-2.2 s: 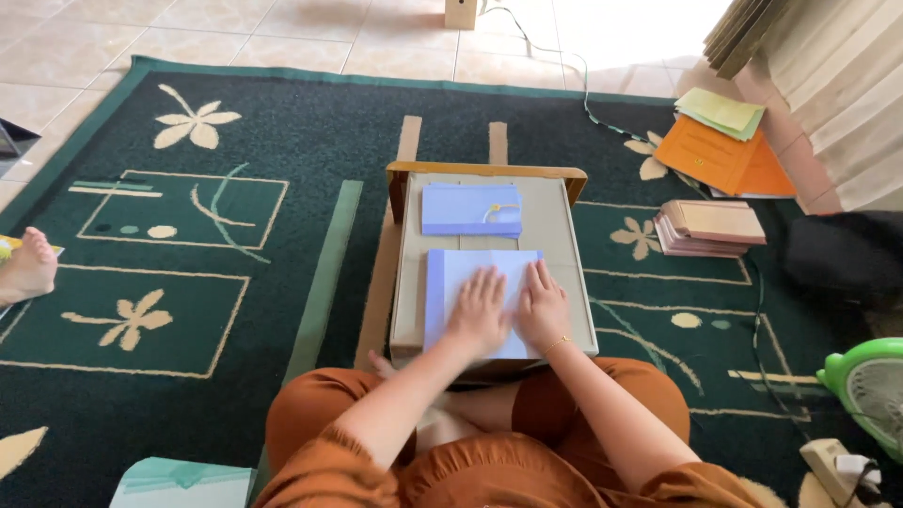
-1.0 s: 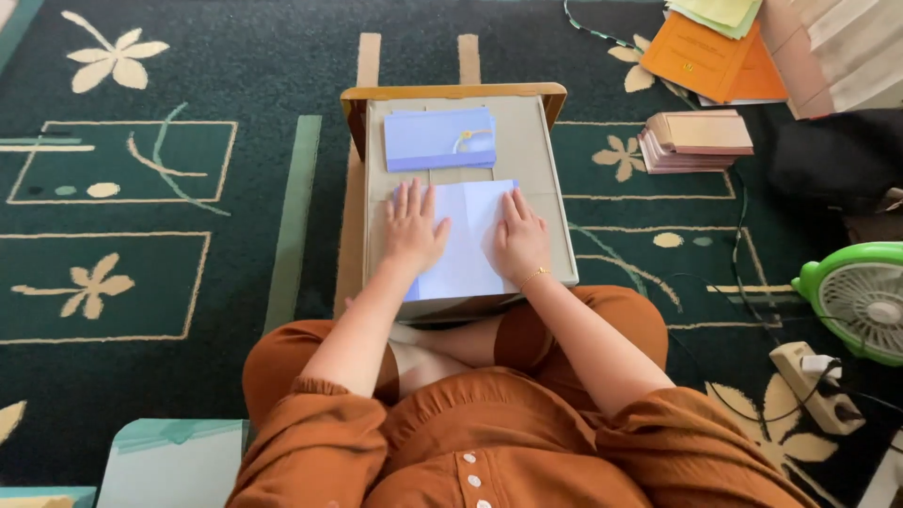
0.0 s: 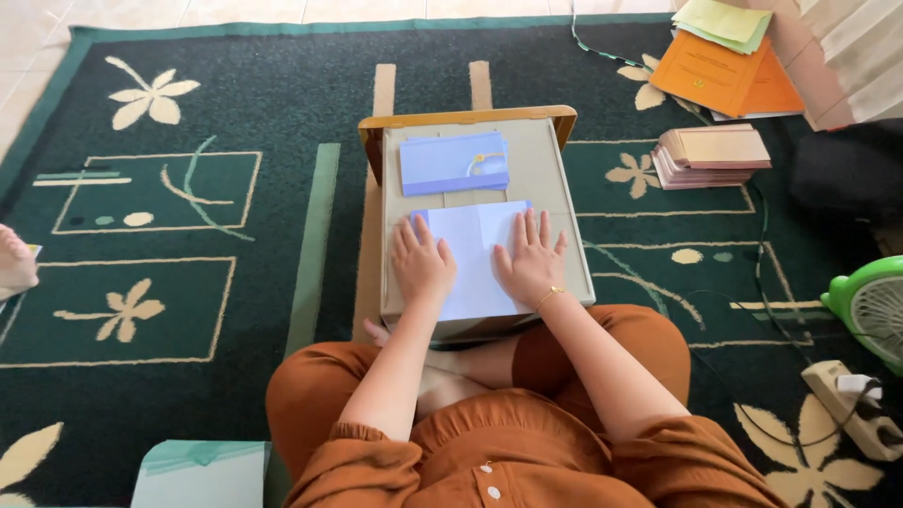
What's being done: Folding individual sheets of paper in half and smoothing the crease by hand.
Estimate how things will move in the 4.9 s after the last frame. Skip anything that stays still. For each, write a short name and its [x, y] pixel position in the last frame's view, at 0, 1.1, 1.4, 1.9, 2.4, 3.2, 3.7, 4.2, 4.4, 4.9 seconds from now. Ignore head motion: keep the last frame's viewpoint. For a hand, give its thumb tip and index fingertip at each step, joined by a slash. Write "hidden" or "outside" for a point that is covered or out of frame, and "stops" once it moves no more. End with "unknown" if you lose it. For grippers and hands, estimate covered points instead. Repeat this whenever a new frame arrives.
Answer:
left hand: [442, 245]/[417, 218] [436, 246]/[416, 219] [437, 246]/[415, 218] [438, 247]/[416, 219] [495, 292]/[493, 249] [483, 268]/[474, 224] [500, 301]/[497, 257] [456, 251]/[428, 216] [453, 246]/[427, 213] [423, 191]/[405, 177]
right hand: [496, 247]/[518, 218] [491, 240]/[498, 209] [452, 308]/[448, 269] [458, 296]/[454, 259] [503, 243]/[506, 216] [508, 247]/[506, 218] [508, 244]/[506, 216] [510, 244]/[509, 218] [506, 237]/[512, 221] [489, 172]/[508, 169]

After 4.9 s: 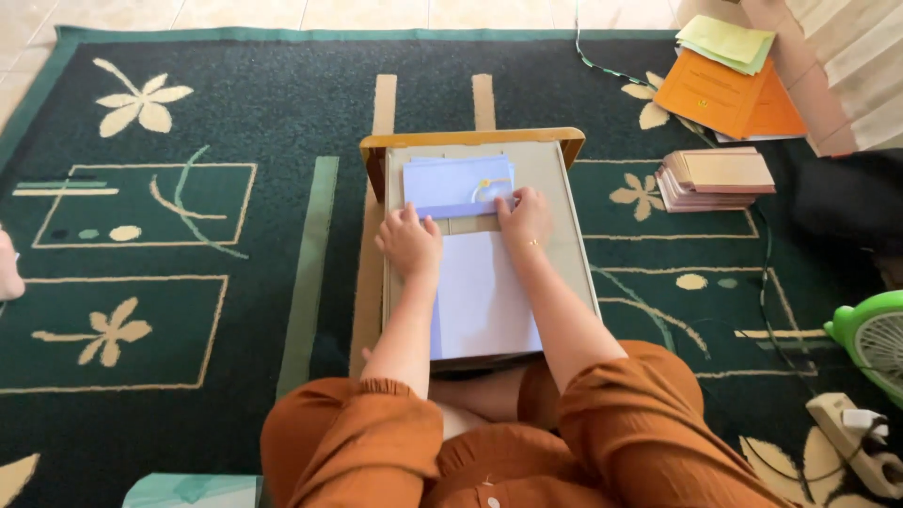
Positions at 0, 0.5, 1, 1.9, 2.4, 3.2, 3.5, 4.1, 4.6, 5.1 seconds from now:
lavender folded paper sheet with gold motif: [459, 186] [459, 182] [458, 184] [502, 299] [492, 312] [486, 307] stops
left hand: [429, 221]/[410, 206] [427, 223]/[412, 204] [435, 220]/[426, 206] [452, 317]/[450, 296] [431, 346]/[426, 327] [479, 313]/[459, 284] [463, 311]/[459, 283] [460, 309]/[433, 278] [458, 309]/[432, 277] [468, 310]/[433, 280]
right hand: [496, 200]/[515, 197] [508, 197]/[516, 191] [510, 192]/[516, 189] [545, 316]/[557, 300] [535, 333]/[560, 310] [530, 342]/[557, 302] [478, 321]/[475, 286] [474, 339]/[464, 302] [470, 347]/[462, 306] [475, 325]/[472, 287]

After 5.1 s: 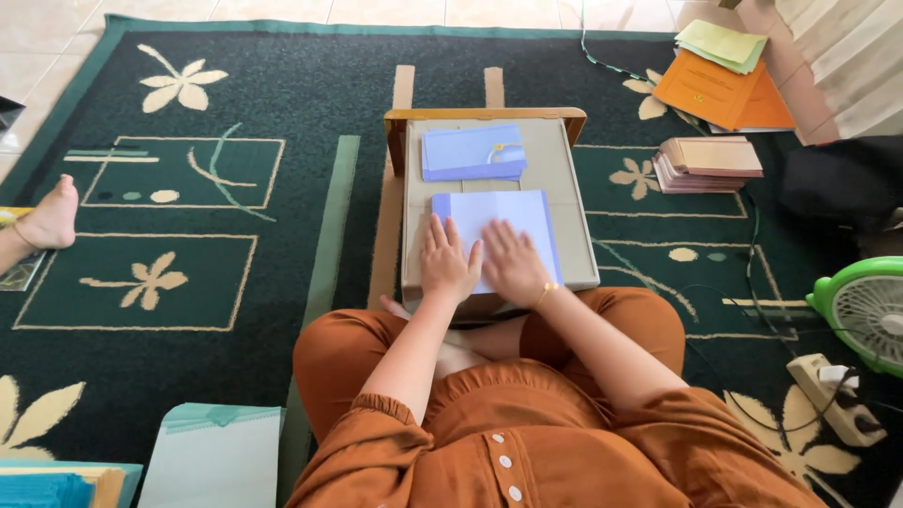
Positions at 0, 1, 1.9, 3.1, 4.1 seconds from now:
left hand: [479, 245]/[448, 222] [487, 254]/[451, 221] [526, 267]/[522, 231] [509, 251]/[495, 217] [503, 252]/[497, 222]
right hand: [485, 263]/[483, 230] [524, 225]/[536, 201] stops

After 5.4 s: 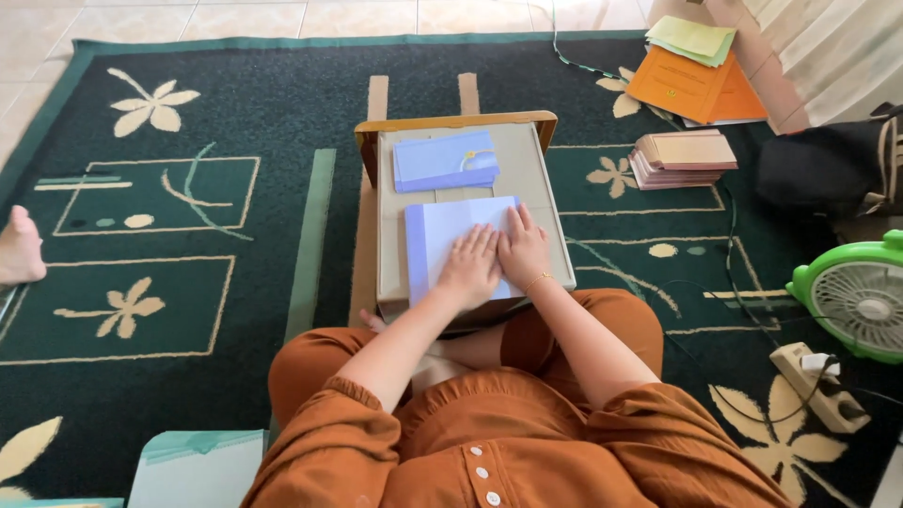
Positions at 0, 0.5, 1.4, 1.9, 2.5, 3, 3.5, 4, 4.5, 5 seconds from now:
left hand: [499, 269]/[496, 234] [486, 271]/[470, 237] [430, 252]/[405, 226] [430, 252]/[403, 228] [430, 253]/[403, 229] [500, 280]/[496, 240] [496, 271]/[495, 237] [447, 244]/[426, 217] [461, 236]/[447, 206] [430, 204]/[410, 183]
right hand: [499, 233]/[509, 208] [502, 233]/[510, 209] [476, 236]/[475, 207] [461, 261]/[455, 230] [471, 260]/[468, 228] [499, 240]/[505, 214] [499, 239]/[506, 214] [500, 238]/[506, 213] [501, 240]/[507, 213] [488, 179]/[495, 166]

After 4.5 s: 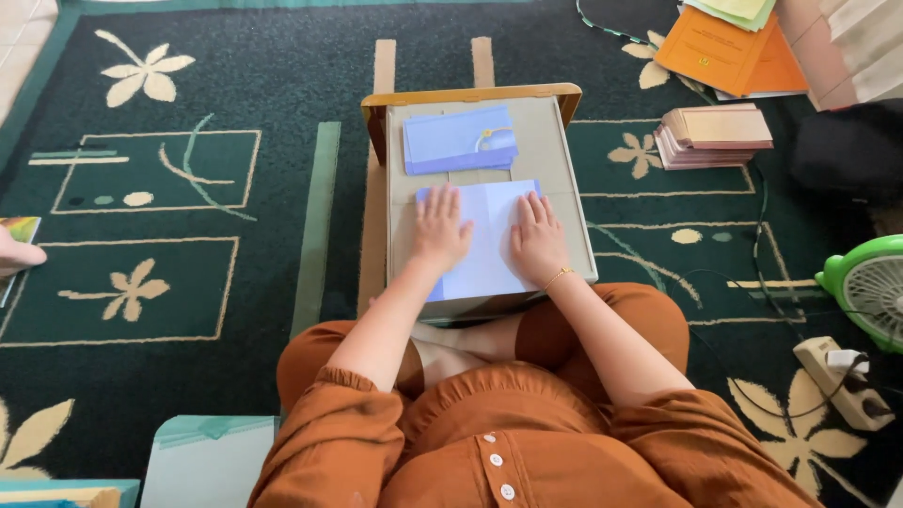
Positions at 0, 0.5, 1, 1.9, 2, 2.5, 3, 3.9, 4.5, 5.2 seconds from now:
lavender folded paper sheet with gold motif: [460, 138] [456, 135] [459, 132] [450, 193] [471, 198] [486, 242] stops
left hand: [473, 226]/[458, 192] [439, 190]/[418, 165] [437, 188]/[422, 154] [462, 241]/[457, 254] [446, 246]/[440, 259] [441, 274]/[426, 262] [448, 245]/[416, 218] [458, 244]/[437, 216] stops
right hand: [515, 229]/[522, 200] [501, 160]/[508, 145] [510, 155]/[514, 126] [519, 249]/[519, 246] [544, 242]/[540, 243] [558, 276]/[566, 281] [503, 251]/[533, 214] [471, 256]/[473, 222] [466, 293]/[459, 252] [469, 298]/[465, 258]

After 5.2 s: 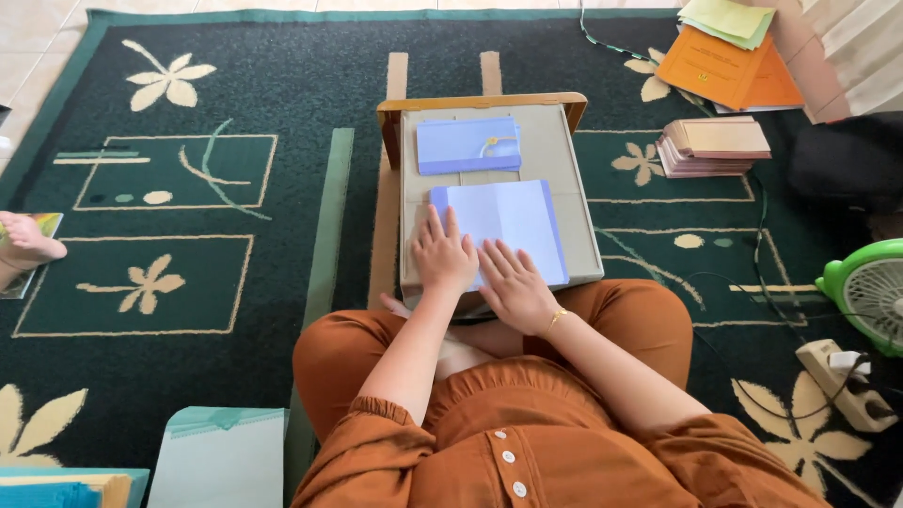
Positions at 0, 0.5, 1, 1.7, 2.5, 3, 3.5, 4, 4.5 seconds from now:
left hand: [468, 240]/[449, 211] [469, 241]/[450, 212] [467, 241]/[450, 213] [468, 241]/[450, 212] [505, 257]/[494, 222] [485, 230]/[467, 199] [471, 226]/[453, 196] [503, 242]/[498, 210] [525, 268]/[525, 231]
right hand: [481, 291]/[478, 254] [496, 242]/[502, 209] [513, 220]/[525, 192] [513, 225]/[524, 196] [524, 230]/[531, 202] stops

